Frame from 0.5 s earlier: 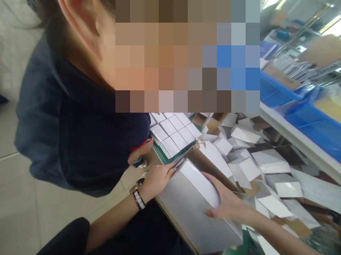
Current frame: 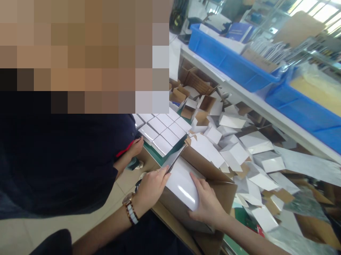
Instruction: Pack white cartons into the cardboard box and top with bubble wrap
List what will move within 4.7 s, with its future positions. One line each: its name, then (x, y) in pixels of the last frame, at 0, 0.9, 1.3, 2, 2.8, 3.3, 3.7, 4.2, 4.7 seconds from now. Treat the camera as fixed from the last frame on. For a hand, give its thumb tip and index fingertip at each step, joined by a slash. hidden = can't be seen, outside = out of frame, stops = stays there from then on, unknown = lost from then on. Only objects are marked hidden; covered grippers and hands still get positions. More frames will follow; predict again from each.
white carton: (184, 191) (185, 205) (184, 203) (181, 201) (181, 202) (180, 206) (185, 205) (184, 205) (178, 202)
open cardboard box: (192, 198) (200, 199) (200, 199) (200, 199) (205, 203) (198, 196) (196, 195) (195, 200) (193, 200)
left hand: (168, 174)/(171, 167) (166, 204)/(187, 184) (177, 185)/(187, 181) (176, 184)/(187, 178) (161, 188)/(165, 175) stops
right hand: (190, 211)/(191, 174) (191, 239)/(192, 184) (201, 220)/(193, 185) (195, 205)/(186, 185) (169, 207)/(176, 170) (163, 193)/(172, 169) (162, 187)/(169, 172) (160, 192)/(170, 166) (202, 234)/(195, 187)

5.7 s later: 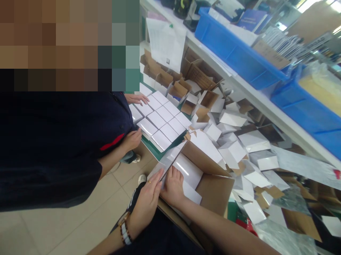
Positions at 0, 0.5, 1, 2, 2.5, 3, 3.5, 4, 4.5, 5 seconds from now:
white carton: (184, 195) (183, 192) (176, 196) (182, 198) (180, 198) (178, 199) (175, 194) (175, 194) (180, 194) (181, 193)
right hand: (159, 184)/(167, 165) (155, 183)/(165, 163) (199, 216)/(194, 191) (160, 184)/(165, 167) (158, 180)/(164, 166) (162, 186)/(170, 162) (197, 211)/(192, 195) (185, 206)/(185, 185) (163, 175)/(166, 166) (158, 185)/(158, 168)

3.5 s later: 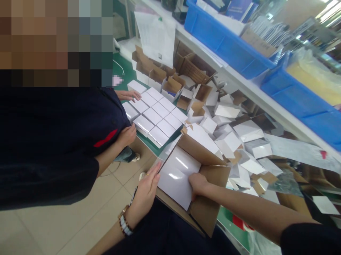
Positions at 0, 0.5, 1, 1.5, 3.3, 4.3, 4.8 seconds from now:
right hand: (197, 201)/(191, 187) (185, 197)/(184, 178) (162, 170)/(165, 161) (158, 180)/(157, 163) (157, 168)/(161, 172) (189, 192)/(187, 188) (149, 183)/(152, 180)

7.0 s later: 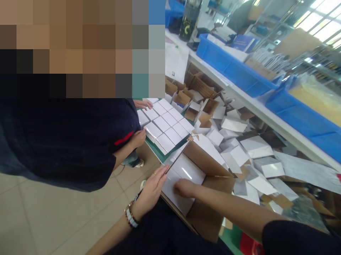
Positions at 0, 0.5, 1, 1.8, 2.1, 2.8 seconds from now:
white carton: (178, 193) (178, 192) (177, 191) (186, 185) stops

